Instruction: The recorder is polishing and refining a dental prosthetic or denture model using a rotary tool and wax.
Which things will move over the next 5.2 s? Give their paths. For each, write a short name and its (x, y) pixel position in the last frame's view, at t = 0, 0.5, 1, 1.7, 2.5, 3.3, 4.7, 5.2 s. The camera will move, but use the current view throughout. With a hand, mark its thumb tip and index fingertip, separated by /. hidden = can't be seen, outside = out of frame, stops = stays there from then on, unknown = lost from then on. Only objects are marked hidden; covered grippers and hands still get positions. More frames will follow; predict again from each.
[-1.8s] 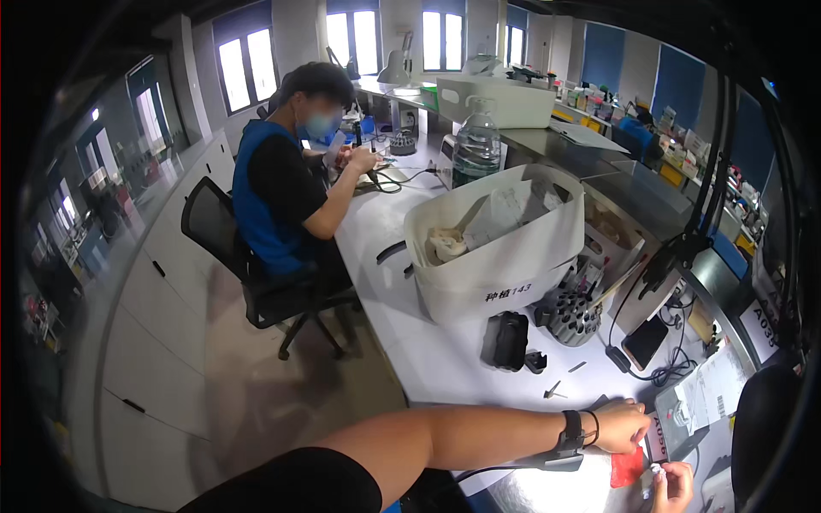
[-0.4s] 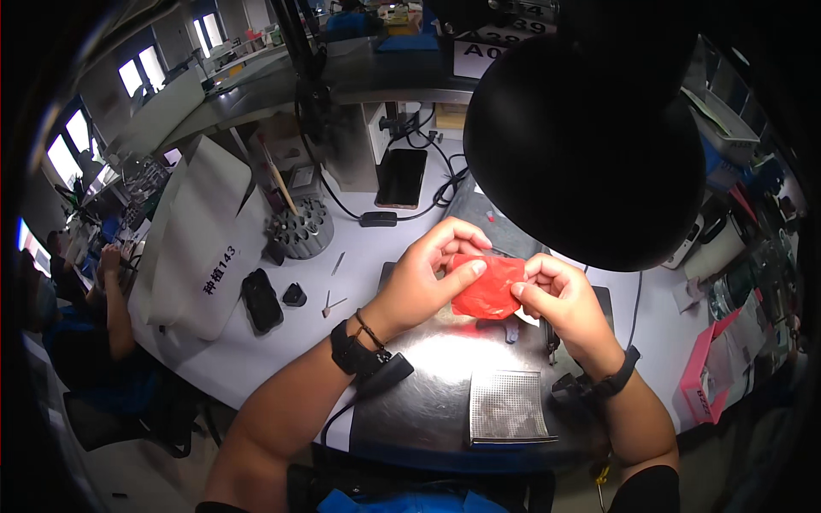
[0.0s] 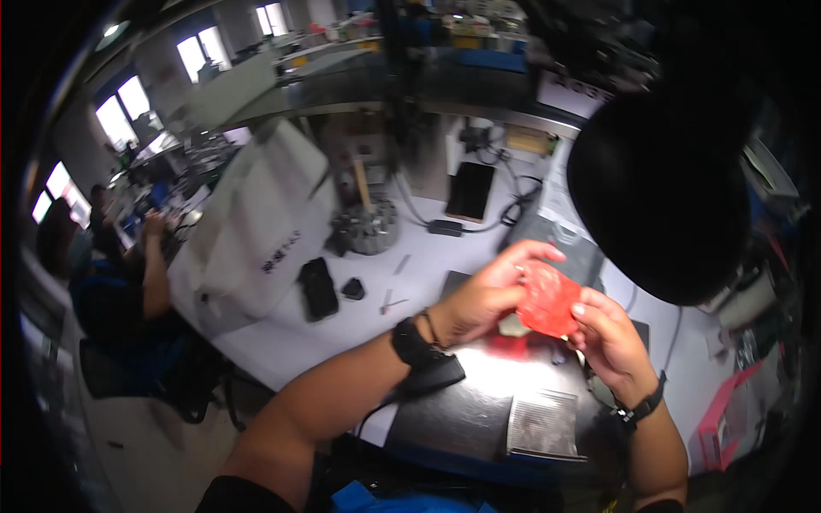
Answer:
red articulating paper sheet: (549, 300) (544, 309) (530, 309) (541, 312) (561, 281) (553, 287) (553, 321) (535, 327)
left hand: (531, 302)/(556, 256) (548, 329)/(551, 311) (529, 315)/(528, 310) (532, 316)/(542, 304) (547, 298)/(555, 271) (538, 311)/(549, 285) (535, 324)/(544, 310) (531, 326)/(541, 316)
right hand: (578, 304)/(570, 308) (576, 310)/(575, 311) (550, 346)/(550, 331) (554, 336)/(552, 323) (557, 330)/(560, 320) (562, 334)/(567, 325) (554, 340)/(553, 322) (551, 339)/(548, 325)

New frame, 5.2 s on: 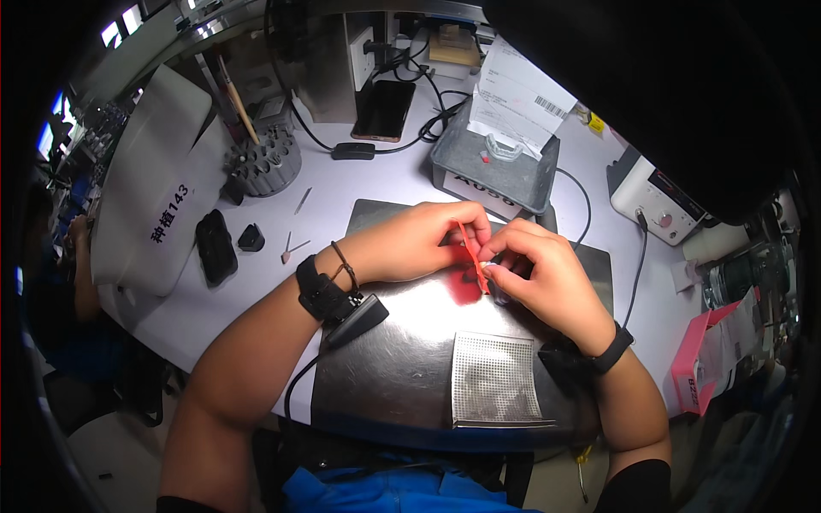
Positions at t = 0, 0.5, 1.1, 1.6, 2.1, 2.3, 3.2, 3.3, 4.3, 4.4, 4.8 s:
red articulating paper sheet: (473, 259) (468, 261) (448, 270) (486, 240) (512, 231) (518, 226) (493, 229) (492, 248) (535, 236) (540, 235) (525, 251)
pale blue dental model: (498, 285) (498, 289) hidden hidden hidden hidden hidden hidden hidden hidden (522, 290)
left hand: (468, 259)/(480, 245) (468, 264)/(480, 245) (446, 276)/(440, 259) (493, 257)/(477, 233) (510, 247)/(496, 229) (510, 249)/(501, 227) (451, 183)/(503, 206) (450, 184)/(495, 208) (521, 253)/(528, 234) (527, 254)/(533, 236) (504, 264)/(509, 245)
right hand: (495, 273)/(489, 256) (490, 268)/(488, 258) (485, 267)/(493, 264) (512, 253)/(517, 248) (527, 221)/(525, 218) (528, 216)/(526, 212) (532, 257)/(529, 231) (527, 268)/(525, 237) (526, 248)/(521, 243) (534, 250)/(530, 251) (523, 248)/(508, 241)

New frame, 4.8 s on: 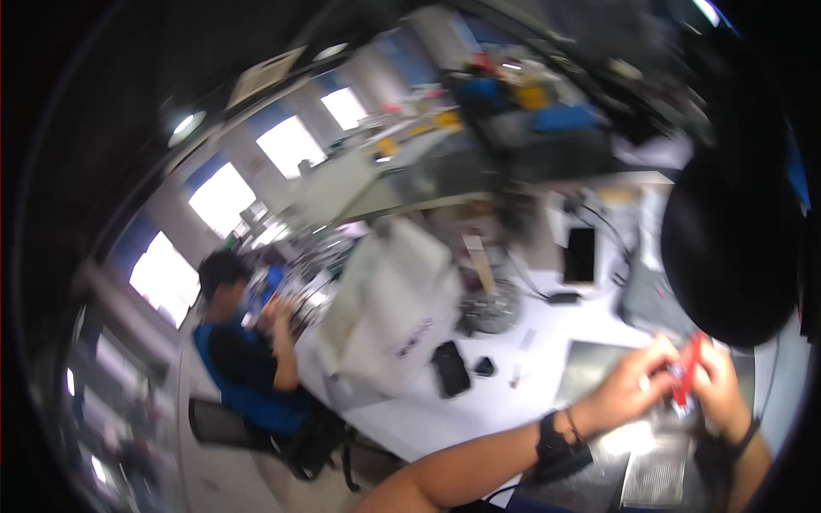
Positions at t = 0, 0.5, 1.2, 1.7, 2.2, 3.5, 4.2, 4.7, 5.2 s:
red articulating paper sheet: (688, 368) (701, 346) (707, 346) (700, 361) (699, 353) (686, 385) (669, 402) stops
pale blue dental model: (681, 400) (675, 384) (677, 379) (669, 390) (671, 384) (653, 365) hidden hidden hidden
small tooth crown: hidden hidden hidden hidden hidden hidden (695, 356) (693, 356) (674, 361)
gray rotary handpiece: (697, 402) (697, 402) (697, 402) (697, 402) (697, 402) (697, 402) (697, 402) (697, 402) (705, 383)
left hand: (671, 382)/(675, 366) (675, 370)/(673, 360) (675, 368)/(673, 362) (665, 375)/(665, 367) (666, 368)/(663, 361) (650, 354)/(642, 349) (683, 362)/(680, 350) (679, 361)/(676, 351) (665, 367)/(669, 356)
right hand: (686, 367)/(676, 362) (689, 371)/(690, 348) (687, 365)/(691, 342) (679, 380)/(688, 349) (682, 371)/(686, 346) (697, 355)/(701, 343) (696, 366)/(699, 354) (695, 367)/(697, 339) (702, 380)/(717, 368)

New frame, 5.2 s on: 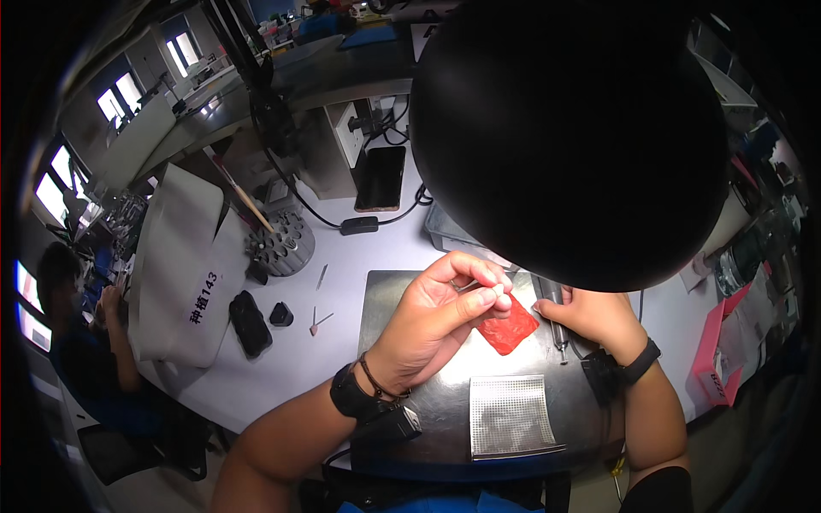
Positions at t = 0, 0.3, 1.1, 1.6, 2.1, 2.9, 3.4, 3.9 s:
small tooth crown: (499, 290) (500, 289) (532, 294) (524, 307) (515, 312) stops
gray rotary handpiece: (552, 308) (620, 296) (589, 279) (565, 292) (557, 299) (555, 295) (553, 298) (548, 301)
left hand: (487, 298)/(491, 285) (487, 299)/(492, 283) (521, 301)/(523, 287) (508, 308)/(509, 300) (502, 318)/(504, 304) stops
right hand: (547, 304)/(564, 291) (598, 249)/(596, 255) (609, 269)/(584, 268) (588, 270)/(567, 291) (573, 293)/(563, 293) (578, 278)/(557, 308) (578, 280)/(552, 295) (574, 279)/(551, 300)

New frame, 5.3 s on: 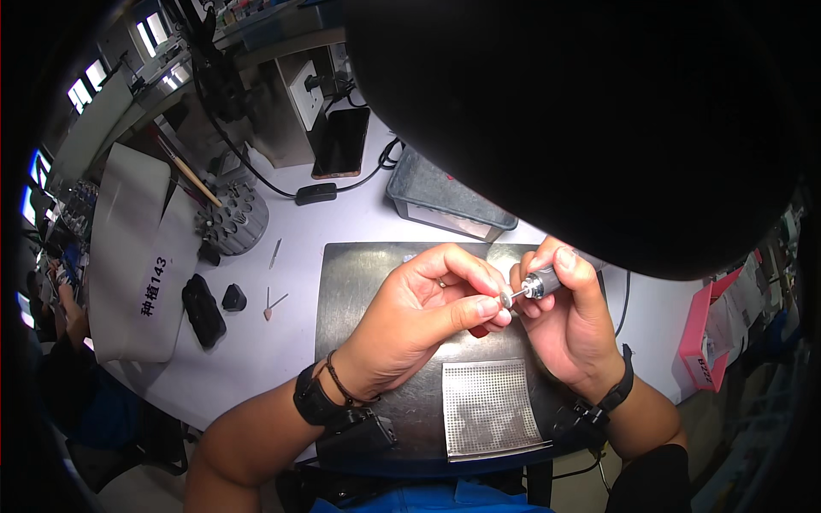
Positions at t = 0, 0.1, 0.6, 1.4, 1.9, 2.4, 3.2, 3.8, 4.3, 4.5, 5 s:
pale blue dental model: hidden hidden hidden hidden hidden (428, 299) (496, 303) (470, 302) (510, 323) (520, 339) (521, 357)
small tooth crown: (502, 303) (501, 304) (519, 292) hidden hidden (502, 279) (499, 277) (503, 307) (506, 334) (508, 346) (515, 365)
gray rotary handpiece: (546, 281) (545, 282) (591, 253) (568, 233) stops
left hand: (488, 303)/(486, 288) (492, 303)/(490, 288) (493, 289)/(499, 278) (503, 284)/(498, 264) (494, 288)/(491, 270) (452, 258)/(454, 247) (470, 294)/(483, 264) (441, 293)/(448, 280) (469, 329)/(482, 309) (486, 340)/(505, 330) (496, 356)/(503, 346)
right hand: (564, 251)/(542, 272) (565, 248)/(541, 273) (586, 247)/(583, 241) (589, 234)/(604, 229) (502, 296)/(510, 270) (505, 281)/(504, 267) (504, 285)/(505, 266) (483, 290)/(482, 278) (495, 341)/(506, 307) (501, 344)/(520, 309) (513, 354)/(530, 332)

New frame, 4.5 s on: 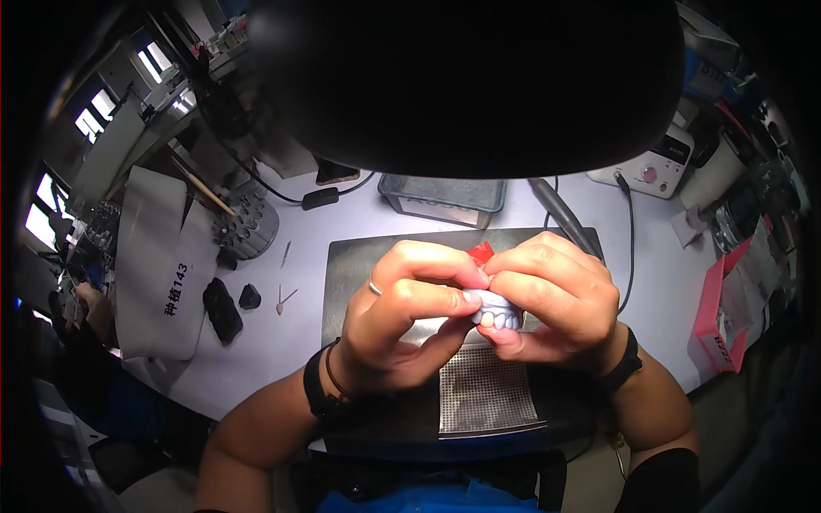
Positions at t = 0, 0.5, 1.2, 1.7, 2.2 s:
pale blue dental model: (495, 310) (494, 326) (489, 325) (489, 332) (491, 337)
small tooth crown: (488, 319) (491, 336) (484, 291) (485, 297) (489, 299)
left hand: (471, 317)/(475, 300) (479, 331)/(470, 313) (474, 318)/(453, 277) (473, 324)/(452, 283) (478, 332)/(450, 290)
right hand: (484, 319)/(496, 281) (490, 325)/(502, 301) (491, 300)/(490, 282) (489, 304)/(490, 291) (491, 309)/(499, 296)

